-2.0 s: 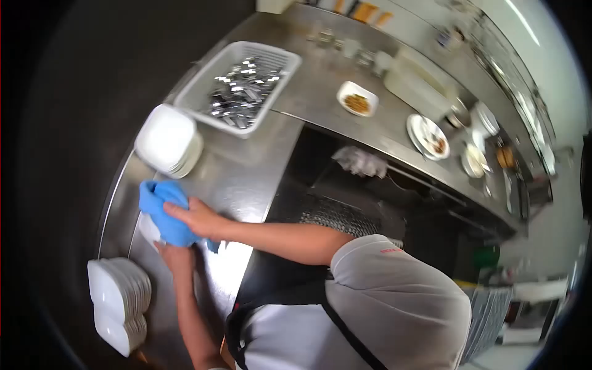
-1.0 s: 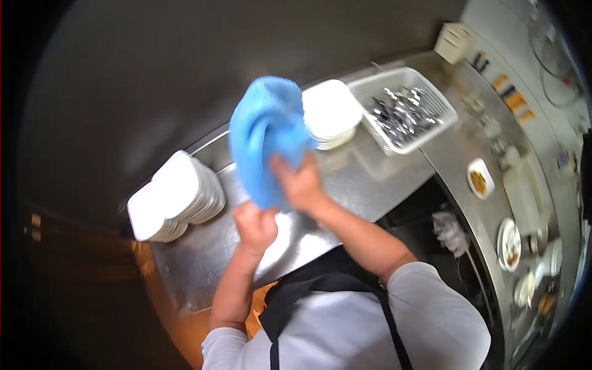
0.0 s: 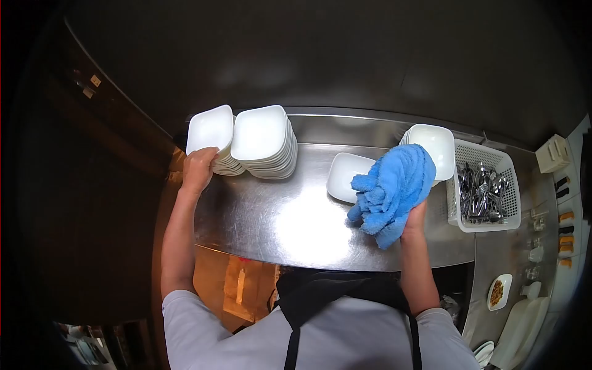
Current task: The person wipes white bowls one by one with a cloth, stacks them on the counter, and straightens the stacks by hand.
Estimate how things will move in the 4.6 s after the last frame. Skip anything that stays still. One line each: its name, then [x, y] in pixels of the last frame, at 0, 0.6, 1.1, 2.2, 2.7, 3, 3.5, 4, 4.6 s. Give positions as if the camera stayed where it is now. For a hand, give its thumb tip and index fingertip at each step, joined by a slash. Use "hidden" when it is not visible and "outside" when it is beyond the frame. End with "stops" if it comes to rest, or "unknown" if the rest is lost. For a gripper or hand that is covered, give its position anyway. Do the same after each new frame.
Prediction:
blue cloth: [394, 192] [417, 180] [347, 171] [418, 150] [382, 157] [360, 146] [345, 186] [356, 210] [454, 127]
shallow white square bowl: [349, 178] [349, 178] [357, 163] [348, 172] [348, 161] [358, 197] [210, 118] [211, 131] [211, 134]
left hand: [213, 157]/[216, 150] [334, 206]/[330, 183] [348, 199]/[335, 184] [358, 197]/[355, 191] [356, 192]/[362, 185] [351, 218]/[360, 210] [215, 150]/[221, 141] [212, 162]/[214, 138] [425, 184]/[401, 147]
right hand: [418, 183]/[402, 173] [412, 183]/[417, 173] [325, 184]/[342, 183] [437, 171]/[429, 155] [375, 171]/[370, 166] [376, 150]/[373, 133] [363, 171]/[342, 167] [368, 193]/[352, 186] [441, 132]/[452, 128]

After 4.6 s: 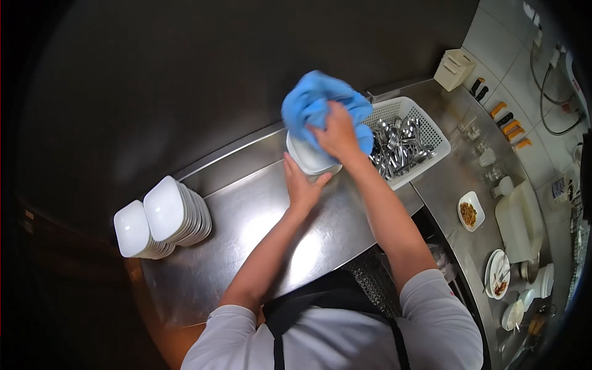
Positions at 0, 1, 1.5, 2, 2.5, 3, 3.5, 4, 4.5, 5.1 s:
blue cloth: [324, 109] [323, 123] [406, 153] [262, 198] [312, 173] [302, 125] [310, 120] [301, 133] [315, 126] [372, 113]
white square bowl: [308, 152] [330, 145] [340, 142] [284, 166] [229, 201] stops
left hand: [326, 173]/[286, 154] [325, 167]/[300, 148] [332, 155]/[332, 162] [303, 211]/[304, 193] [239, 226]/[239, 220] [280, 214]/[263, 194] [308, 172]/[273, 151] [305, 141]/[308, 130] [325, 169]/[290, 149] [331, 170]/[317, 145]
right hand: [312, 122]/[323, 110] [336, 119]/[328, 121] [386, 166]/[394, 149] [307, 170]/[291, 169] [339, 140]/[317, 138] [298, 160]/[309, 136] [312, 128]/[323, 132] [322, 134]/[337, 112] [303, 148]/[307, 123] [403, 106]/[381, 98]

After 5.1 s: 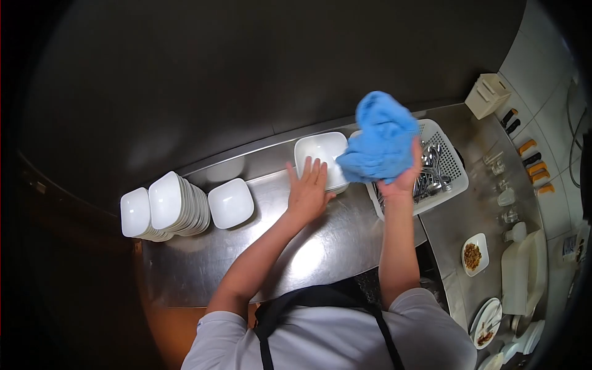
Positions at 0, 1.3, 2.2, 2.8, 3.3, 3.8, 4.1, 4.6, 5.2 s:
blue cloth: [380, 141] [421, 197] [403, 200] [336, 113] [275, 141] [325, 187] [352, 159] [314, 156] [307, 156]
white square bowl: [321, 156] [327, 160] [316, 171] [348, 212] [238, 237] [216, 211] [214, 208] [208, 219] [208, 219]
left hand: [331, 192]/[320, 164] [349, 182]/[343, 176] [339, 187]/[341, 180] [349, 224]/[351, 218] [300, 231]/[298, 215] [246, 218]/[248, 208] [252, 219]/[240, 204] [327, 195]/[305, 173] [332, 187]/[290, 166]
right hand: [416, 138]/[393, 124] [452, 201]/[437, 182] [436, 201]/[417, 179] [356, 126]/[338, 121] [296, 154]/[275, 157] [353, 169]/[328, 161] [369, 157]/[360, 140] [292, 182]/[306, 160] [291, 173]/[309, 159]

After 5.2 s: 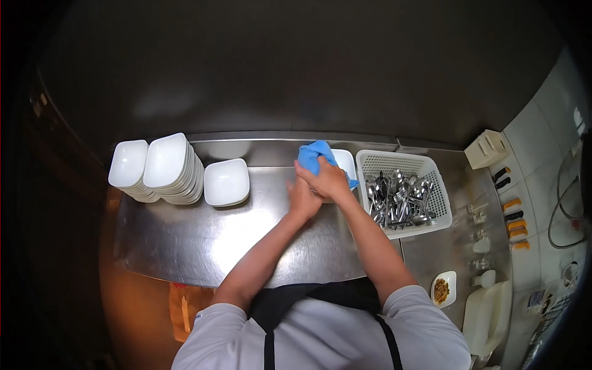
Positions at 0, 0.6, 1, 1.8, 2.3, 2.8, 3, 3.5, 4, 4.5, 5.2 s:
blue cloth: [318, 158] [414, 171] [362, 129] [303, 184] [370, 145] [319, 165] [330, 140] [350, 158] [408, 186] [366, 128] [280, 208]
white square bowl: [341, 165] [335, 169] [364, 177] [239, 175] [224, 179] stops
white square bowl: hidden hidden [338, 168] [338, 168] [338, 168] [338, 168] [338, 168] [338, 168] [361, 174] [376, 170] [242, 157]
left hand: [333, 193]/[299, 163] [338, 190]/[335, 191] [369, 228]/[373, 214] [245, 205]/[249, 200] [244, 208]/[245, 185] [334, 199]/[311, 167] [334, 197]/[303, 165] [328, 193]/[321, 168] [340, 185]/[335, 184] [349, 204]/[339, 206] [257, 193]/[258, 180]
right hand: [301, 169]/[317, 162] [430, 178]/[426, 167] [371, 152]/[359, 145] [323, 173]/[309, 165] [358, 155]/[364, 145] [305, 170]/[312, 162] [322, 158]/[334, 141] [378, 144]/[356, 142] [433, 196]/[423, 181] [371, 147]/[356, 143] [299, 183]/[280, 182]

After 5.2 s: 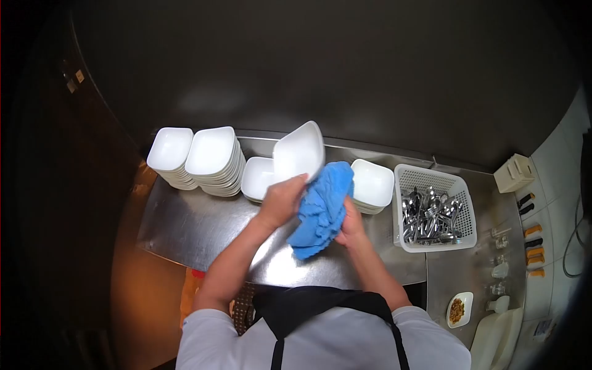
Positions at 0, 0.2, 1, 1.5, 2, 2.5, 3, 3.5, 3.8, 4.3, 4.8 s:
blue cloth: [323, 209] [367, 195] [364, 173] [363, 174] [440, 177] [430, 138] [380, 119] [373, 140] [343, 178] [373, 190] [406, 181]
white square bowl: [299, 154] [269, 173] [268, 176] [268, 176] [268, 176] [268, 176] [268, 176] [268, 176] [268, 176] hidden hidden
white square bowl: [372, 182] [372, 182] [372, 182] [372, 182] [387, 181] [431, 167] [388, 179] [345, 169] [326, 150] [271, 170] [268, 173]
left hand: [303, 192]/[306, 180] [265, 199]/[271, 195] [364, 208]/[351, 181] [367, 209]/[347, 173] [367, 210]/[368, 199] [393, 203]/[400, 193] [363, 222]/[367, 212] [313, 179]/[322, 162] [329, 182]/[329, 174] [263, 196]/[268, 191] [258, 198]/[267, 191]
right hand: [344, 187]/[325, 184] [389, 188]/[368, 180] [345, 184]/[357, 176] [358, 172]/[359, 177] [459, 180]/[447, 165] [417, 153]/[412, 146] [383, 135]/[362, 128] [374, 146]/[364, 138] [332, 181]/[331, 173] [383, 183]/[379, 176] [417, 181]/[415, 173]

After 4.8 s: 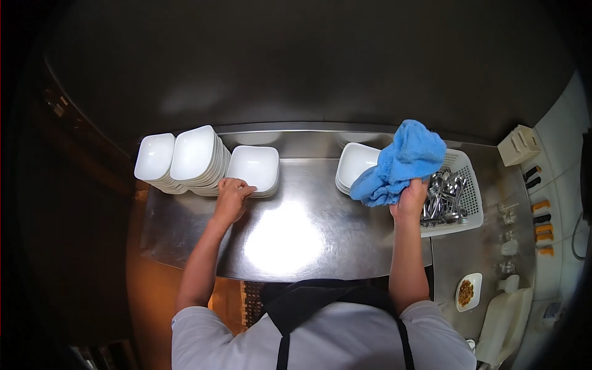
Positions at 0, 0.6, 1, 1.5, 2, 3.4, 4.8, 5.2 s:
blue cloth: [401, 164] [362, 161] [324, 180] [319, 175] [308, 186] [341, 162] [368, 154] [323, 165]
white square bowl: [358, 165] [383, 161] [348, 174] [340, 174] [332, 174] hidden [253, 167] [250, 167]
stack of white square bowls: [345, 186] [349, 187] [353, 188] [306, 190] stops
left hand: [247, 195]/[255, 186] [359, 192]/[337, 165] [338, 206]/[310, 179] [331, 206]/[308, 171] [328, 207]/[288, 179] [337, 184]/[341, 172] [250, 192]/[258, 183] [311, 214]/[287, 183]
right hand: [414, 164]/[411, 155] [336, 173]/[352, 162] [312, 187]/[325, 180] [318, 159]/[333, 141] [303, 204]/[309, 181] [330, 188]/[356, 155] [387, 135]/[383, 128] [321, 181]/[331, 156]

